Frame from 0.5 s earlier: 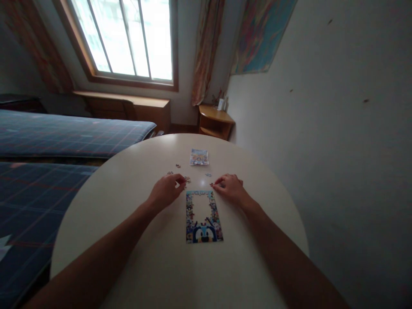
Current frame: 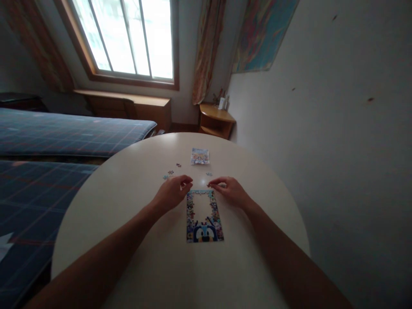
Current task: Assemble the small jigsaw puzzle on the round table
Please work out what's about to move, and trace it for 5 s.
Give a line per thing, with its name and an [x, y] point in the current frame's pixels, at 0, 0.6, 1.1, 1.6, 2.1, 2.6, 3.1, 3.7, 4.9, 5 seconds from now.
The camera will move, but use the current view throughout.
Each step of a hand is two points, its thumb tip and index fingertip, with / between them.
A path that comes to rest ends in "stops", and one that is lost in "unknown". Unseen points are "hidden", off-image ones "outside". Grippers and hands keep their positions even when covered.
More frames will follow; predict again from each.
pale blue and pink puzzle piece: [209, 185] [201, 213] [198, 213] [197, 210] hidden hidden hidden hidden hidden hidden
left hand: [191, 184]/[192, 182] [193, 224]/[201, 195] [193, 229]/[202, 196] stops
right hand: [210, 185]/[208, 185] [203, 213]/[201, 213] [202, 214]/[198, 216] [202, 213]/[197, 211] [198, 214]/[196, 211] [199, 215]/[198, 212] [200, 216]/[200, 215] [198, 208]/[199, 207] stops

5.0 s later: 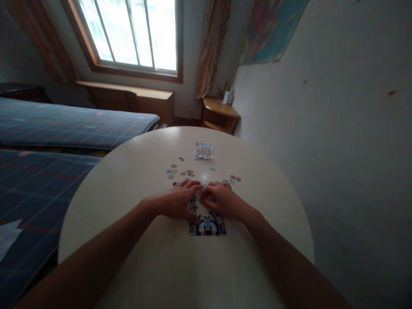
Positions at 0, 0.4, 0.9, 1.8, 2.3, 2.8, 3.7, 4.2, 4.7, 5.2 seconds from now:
pale blue and pink puzzle piece: hidden [202, 201] [201, 201] [213, 186] [219, 181] [224, 185] stops
left hand: [198, 222]/[205, 189] [194, 206]/[199, 181] [166, 173]/[166, 170] [181, 173]/[181, 174] [169, 169]/[170, 167] [165, 166]/[166, 167] [165, 167]/[165, 167] [169, 175]/[169, 176] [174, 184]/[174, 184] [174, 186]/[176, 186]
right hand: [203, 201]/[204, 200] [204, 203]/[206, 198] [205, 203]/[204, 201] [217, 187]/[212, 187] [220, 180]/[218, 177] [224, 179]/[223, 178] [232, 179]/[231, 176] [238, 180]/[237, 178] [237, 179]/[235, 177] [234, 179]/[232, 177]

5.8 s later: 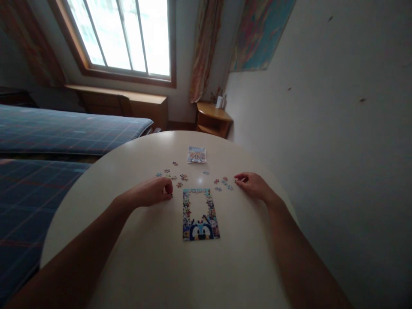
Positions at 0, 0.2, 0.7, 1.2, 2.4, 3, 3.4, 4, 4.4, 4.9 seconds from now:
light blue patterned puzzle piece: [230, 187] [230, 187] [230, 187] [231, 186] [200, 214] [200, 219] stops
black and white puzzle piece: [171, 196] [171, 194] [170, 192] [171, 192] hidden hidden hidden [170, 193] [171, 191] [182, 187]
left hand: [169, 197]/[169, 195] [169, 196]/[170, 196] [168, 190]/[167, 192] [170, 190]/[170, 189] [193, 223]/[200, 192] [194, 224]/[199, 191] [194, 223]/[199, 192] [175, 179]/[180, 178] [171, 195]/[171, 191] [182, 190]/[184, 188]
right hand: [236, 182]/[234, 179] [235, 182]/[233, 180] [235, 185]/[234, 182] [234, 188]/[234, 185] [203, 216]/[199, 215] [201, 219]/[198, 220] [207, 204]/[205, 205] [227, 186]/[226, 185] [227, 185]/[227, 185] [214, 188]/[213, 188]

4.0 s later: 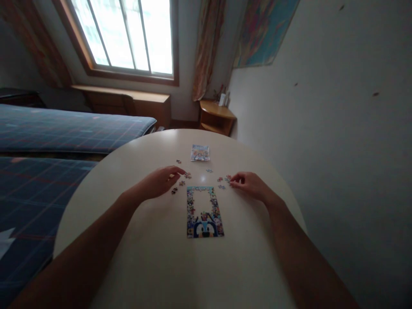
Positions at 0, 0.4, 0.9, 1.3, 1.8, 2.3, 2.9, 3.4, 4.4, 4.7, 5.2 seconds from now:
black and white puzzle piece: [174, 191] [175, 189] [186, 185] [199, 188] [204, 204] [204, 208] [204, 207] [202, 197] [201, 210] stops
left hand: [179, 177]/[184, 175] [175, 192]/[175, 188] [186, 187]/[188, 186] [200, 183]/[199, 183] [200, 201]/[199, 204] [198, 207]/[200, 208] [198, 206]/[203, 209] [203, 201]/[201, 205] [201, 226]/[202, 186] stops
right hand: [231, 184]/[230, 183] [231, 183]/[231, 183] [218, 186]/[217, 186] [202, 191]/[201, 194] [209, 203]/[208, 205] [208, 207]/[209, 210] [208, 206]/[208, 209] [204, 197]/[203, 198] [204, 209]/[201, 209] [203, 210]/[202, 208] [203, 210]/[200, 204]

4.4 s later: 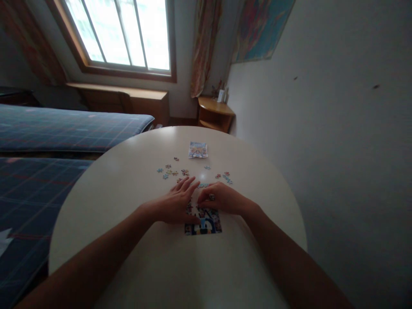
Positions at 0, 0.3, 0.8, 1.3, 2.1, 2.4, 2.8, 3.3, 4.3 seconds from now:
left hand: [198, 223]/[200, 183] [198, 223]/[198, 184] [198, 223]/[198, 184] [199, 223]/[198, 184] [179, 179]/[177, 170] [176, 178]/[174, 174] [173, 176]/[172, 174] stops
right hand: [202, 206]/[199, 206] [201, 207]/[199, 205] [201, 207]/[198, 201] [208, 189]/[206, 186] [230, 177]/[228, 176] [232, 179]/[231, 177] [230, 172]/[229, 171] [225, 175]/[226, 175] [225, 174]/[226, 172]

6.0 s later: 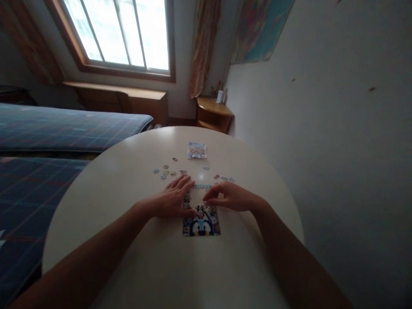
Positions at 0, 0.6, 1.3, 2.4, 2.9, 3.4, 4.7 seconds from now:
pale blue puzzle piece: [205, 203] [206, 202] [202, 191] [223, 178] [223, 180] hidden hidden
orange-brown puzzle piece: [179, 180] [179, 180] [179, 180] [179, 180] [179, 180] [193, 189] [202, 201]
right hand: [208, 203]/[203, 204] [207, 201]/[203, 202] [205, 189]/[199, 178] [227, 184]/[224, 179] [224, 183]/[221, 179] [208, 203]/[207, 201] [204, 201]/[205, 205]

